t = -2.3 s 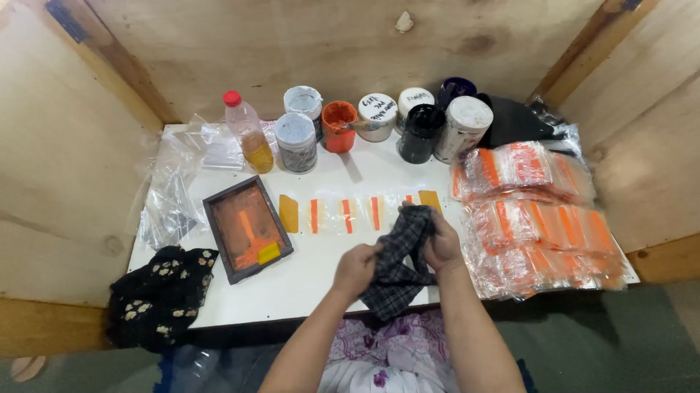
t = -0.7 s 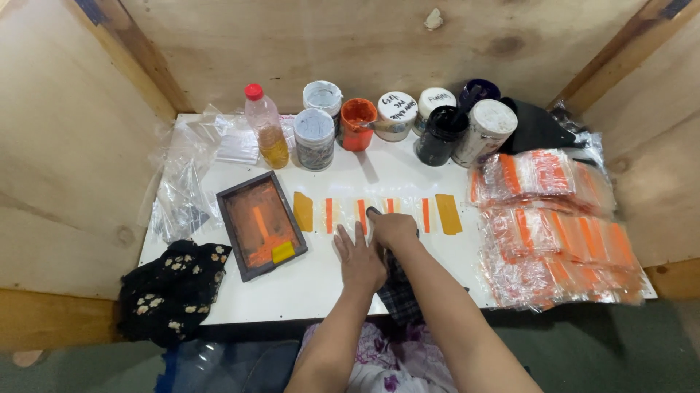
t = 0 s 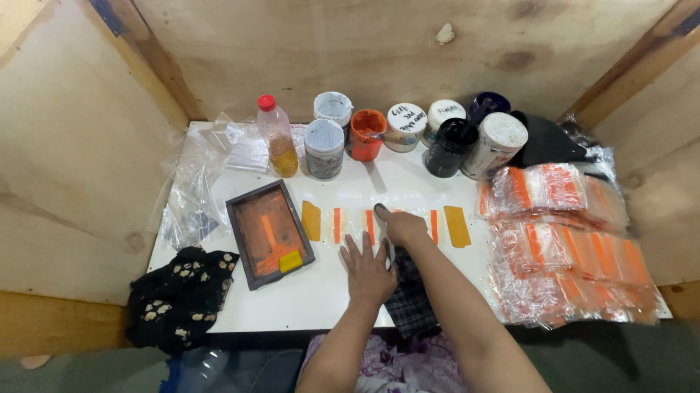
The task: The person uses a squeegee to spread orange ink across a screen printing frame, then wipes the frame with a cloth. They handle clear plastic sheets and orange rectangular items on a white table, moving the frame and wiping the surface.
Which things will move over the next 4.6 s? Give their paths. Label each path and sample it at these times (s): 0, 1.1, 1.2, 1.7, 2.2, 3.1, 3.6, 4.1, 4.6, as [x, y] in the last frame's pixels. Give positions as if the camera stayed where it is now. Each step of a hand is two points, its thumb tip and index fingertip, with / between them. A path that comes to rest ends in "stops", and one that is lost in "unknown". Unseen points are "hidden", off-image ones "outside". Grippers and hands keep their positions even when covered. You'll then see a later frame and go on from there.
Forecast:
dark plaid cloth: [410, 289] [411, 300] [411, 299] [428, 295] [437, 305] [432, 301] stops
left hand: [395, 265]/[385, 241] [404, 268]/[390, 243] [401, 270]/[388, 245] [412, 270]/[405, 241] [439, 274]/[416, 244] [423, 275]/[416, 247] [410, 267]/[413, 242] [435, 268]/[413, 242] [414, 266]/[414, 244]
right hand: [392, 229]/[376, 210] [395, 241]/[374, 223] [392, 235]/[373, 217] [435, 243]/[423, 229] [430, 251]/[410, 243] [424, 236]/[405, 219] [426, 226]/[409, 209] [421, 241]/[402, 234] [417, 226]/[404, 213]

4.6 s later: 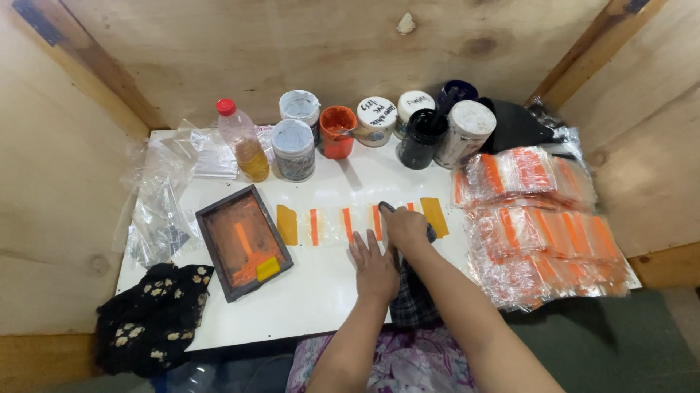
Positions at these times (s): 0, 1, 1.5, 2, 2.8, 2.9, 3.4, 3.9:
dark plaid cloth: [412, 289] [408, 298] [407, 283] [408, 286] [400, 301] [395, 295] [389, 284] [385, 288]
left hand: [393, 262]/[392, 240] [392, 262]/[379, 241] [384, 267]/[384, 240] [381, 265]/[357, 240] [376, 276]/[359, 253] [375, 277]/[359, 251] [371, 272]/[357, 245] [359, 276]/[339, 246]
right hand: [395, 221]/[381, 208] [380, 247]/[364, 235] [377, 217]/[367, 205] [383, 226]/[370, 217] [361, 268]/[347, 246] [358, 264]/[346, 238] [351, 215]/[345, 206] [350, 235]/[338, 222]

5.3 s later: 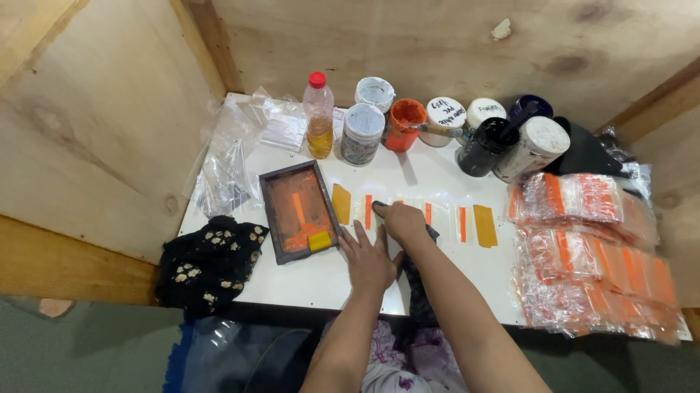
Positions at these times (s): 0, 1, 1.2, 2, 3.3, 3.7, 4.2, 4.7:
dark plaid cloth: [417, 284] [416, 281] [416, 279] [406, 277] [457, 308] [449, 307] [455, 311] [460, 317]
clear plastic sheet with orange stripes: [413, 217] [413, 217] [413, 217] [412, 212] [399, 216] [396, 214] [401, 218] [404, 224]
left hand: [407, 253]/[381, 227] [397, 250]/[382, 226] [403, 250]/[382, 225] [388, 247]/[370, 226] [394, 244]/[362, 216] [461, 275]/[442, 242] [469, 277]/[448, 244] [475, 282]/[458, 253]
right hand: [391, 217]/[371, 210] [390, 229]/[369, 223] [389, 222]/[367, 211] [367, 232]/[356, 220] [472, 252]/[477, 233] [464, 251]/[460, 234] [469, 255]/[464, 239] [467, 261]/[456, 244]

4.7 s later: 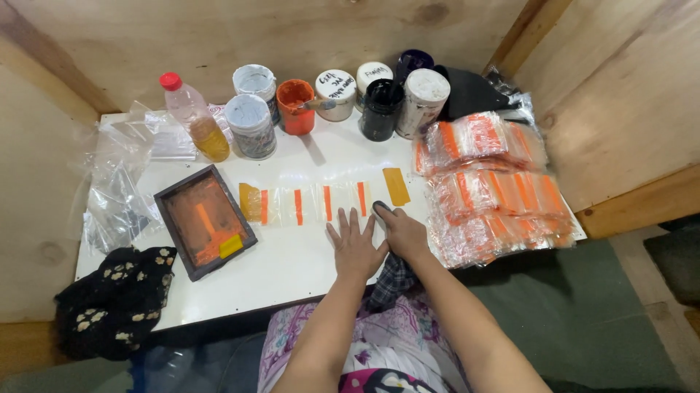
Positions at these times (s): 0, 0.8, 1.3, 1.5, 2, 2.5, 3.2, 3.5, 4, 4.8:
dark plaid cloth: [392, 276] [396, 273] [403, 276] [403, 275] [402, 278] [400, 275] [399, 270] [393, 280] [370, 292] [382, 286]
left hand: [390, 241]/[373, 217] [391, 243]/[375, 219] [392, 242]/[376, 216] [392, 242]/[376, 214] [391, 241]/[373, 216] [390, 242]/[373, 218] [386, 241]/[376, 208] [322, 231]/[331, 215] [340, 237]/[343, 228] [356, 246]/[345, 221]
right hand: [388, 222]/[376, 209] [383, 214]/[369, 200] [379, 213]/[374, 206] [383, 213]/[374, 202] [386, 212]/[370, 211] [384, 207]/[368, 196] [387, 193]/[387, 173] [373, 212]/[372, 193] [343, 234]/[334, 210] [360, 225]/[347, 211]

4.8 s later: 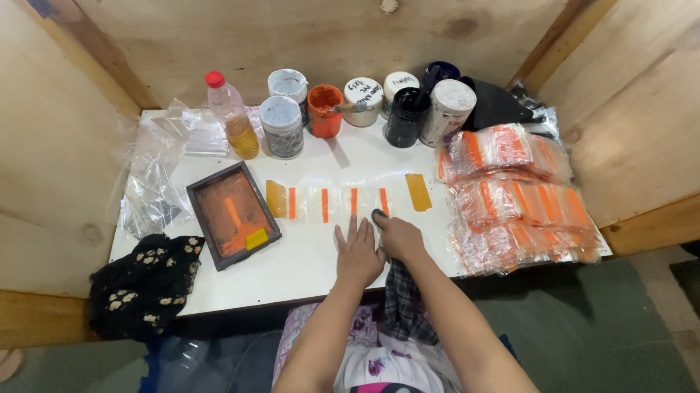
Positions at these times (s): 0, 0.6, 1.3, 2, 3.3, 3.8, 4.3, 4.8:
dark plaid cloth: [405, 293] [402, 296] [402, 295] [398, 292] [402, 284] [400, 280] [400, 274] [399, 280]
left hand: [381, 251]/[371, 226] [379, 251]/[369, 227] [378, 252]/[377, 225] [373, 249]/[355, 221] [386, 249]/[369, 222] stops
right hand: [384, 230]/[372, 217] [385, 231]/[374, 209] [383, 226]/[374, 208] [377, 225]/[363, 213] [378, 219]/[364, 215] [376, 216]/[359, 211] [382, 211]/[363, 205] [382, 228]/[365, 223]

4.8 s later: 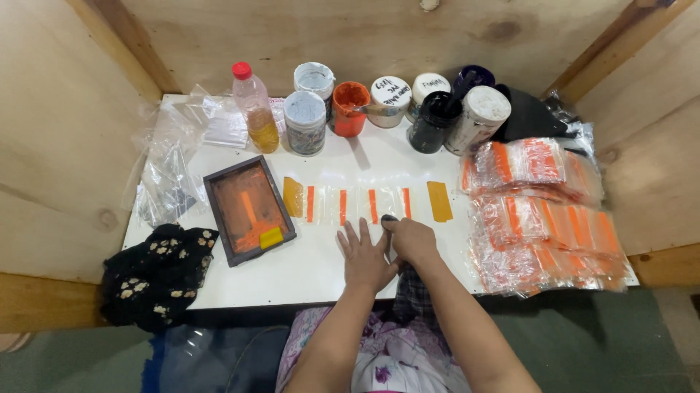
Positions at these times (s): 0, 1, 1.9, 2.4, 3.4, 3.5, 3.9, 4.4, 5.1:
dark plaid cloth: [411, 290] [424, 298] [393, 278] [402, 276] [401, 263] [406, 269] [410, 275] [396, 265] [413, 279]
clear plastic sheet with orange stripes: [358, 204] [388, 201] stops
left hand: [400, 261]/[389, 229] [385, 258]/[371, 230] [382, 249]/[357, 221] [382, 249]/[368, 219] [381, 249]/[376, 220] stops
right hand: [399, 235]/[381, 228] [427, 234]/[416, 217] [363, 220]/[351, 208] [379, 213]/[376, 195] [384, 195]/[379, 183] [391, 206]/[386, 192] [382, 223]/[373, 210] [370, 198]/[363, 189] [397, 221]/[386, 209]

